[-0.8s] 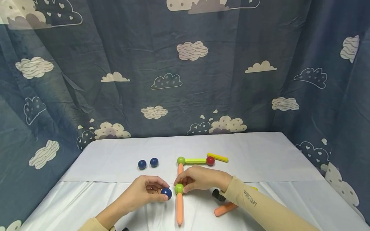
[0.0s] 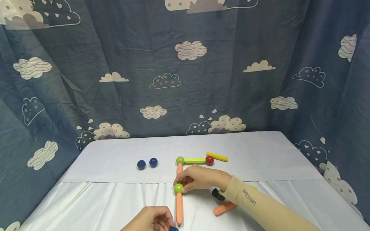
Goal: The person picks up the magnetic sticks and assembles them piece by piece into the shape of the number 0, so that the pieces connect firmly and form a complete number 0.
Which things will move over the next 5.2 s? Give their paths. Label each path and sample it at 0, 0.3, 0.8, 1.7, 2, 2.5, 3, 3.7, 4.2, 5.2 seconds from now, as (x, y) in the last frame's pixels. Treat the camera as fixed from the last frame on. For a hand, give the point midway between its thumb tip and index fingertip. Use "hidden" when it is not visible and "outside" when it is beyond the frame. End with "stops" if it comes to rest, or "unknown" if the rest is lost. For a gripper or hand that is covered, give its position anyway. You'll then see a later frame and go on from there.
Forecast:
orange magnetic stick: (225, 208) (225, 208) (225, 208) (225, 208) (225, 208) (225, 208) (225, 208) (225, 207) (218, 217) (203, 229)
left hand: (177, 228) (179, 228) (178, 225) (181, 226) (184, 227) stops
right hand: (184, 188) (184, 188) (184, 187) (184, 187) (185, 186) (209, 187) (233, 200) (236, 207) (230, 218) (215, 230)

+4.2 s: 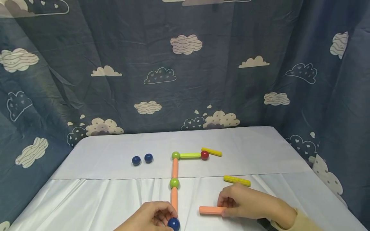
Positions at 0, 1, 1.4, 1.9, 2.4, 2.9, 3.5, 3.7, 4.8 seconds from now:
orange magnetic stick: (213, 210) (199, 223) (198, 224) stops
right hand: (225, 211) (210, 224) (209, 224) (208, 224) (206, 219) (190, 187) (166, 163) (159, 160) (151, 159)

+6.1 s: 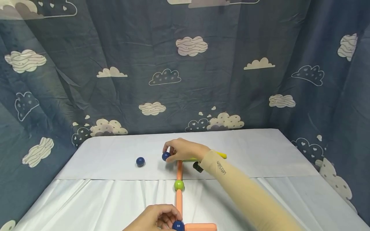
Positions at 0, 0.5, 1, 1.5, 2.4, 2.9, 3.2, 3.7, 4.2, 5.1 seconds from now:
blue magnetic ball: (166, 157) (182, 162) (204, 175) (225, 194) (228, 220) (225, 223) stops
right hand: (171, 158) (187, 164) (209, 177) (228, 195) (232, 220) (229, 223) (228, 223) (227, 222) (236, 197) (246, 182)

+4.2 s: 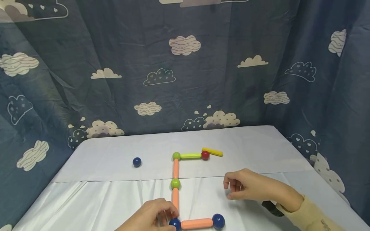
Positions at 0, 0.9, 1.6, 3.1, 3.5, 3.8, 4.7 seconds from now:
yellow magnetic stick: (230, 180) (230, 180) (241, 178) (218, 191) (218, 193) (218, 195) (215, 195)
left hand: (182, 221) (200, 223) stops
right hand: (231, 194) (242, 179) (240, 182) (222, 193) (220, 195) (220, 197) (219, 198)

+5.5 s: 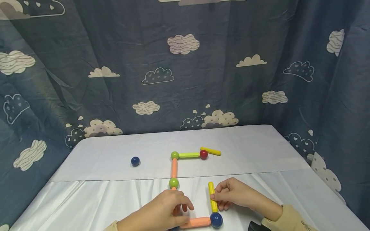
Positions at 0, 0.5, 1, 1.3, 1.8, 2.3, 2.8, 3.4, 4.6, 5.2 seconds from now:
blue magnetic ball: (135, 161) (135, 161) (135, 161) (135, 161) (135, 161) (135, 161) (137, 160) (155, 155) (203, 169) (209, 176)
left hand: (197, 214) (177, 178) (155, 158) (146, 155) (141, 156) (143, 158) (144, 159) (163, 156) (209, 169) (214, 176)

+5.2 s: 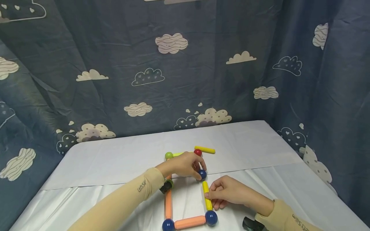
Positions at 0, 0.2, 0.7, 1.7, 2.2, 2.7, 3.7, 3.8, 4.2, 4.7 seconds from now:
left hand: (208, 175) (208, 176) (208, 177) (200, 162) (188, 153) (186, 155) stops
right hand: (211, 196) (211, 196) (211, 196) (215, 185) (218, 163) (216, 148) (212, 151) (212, 151) (215, 153) (216, 153)

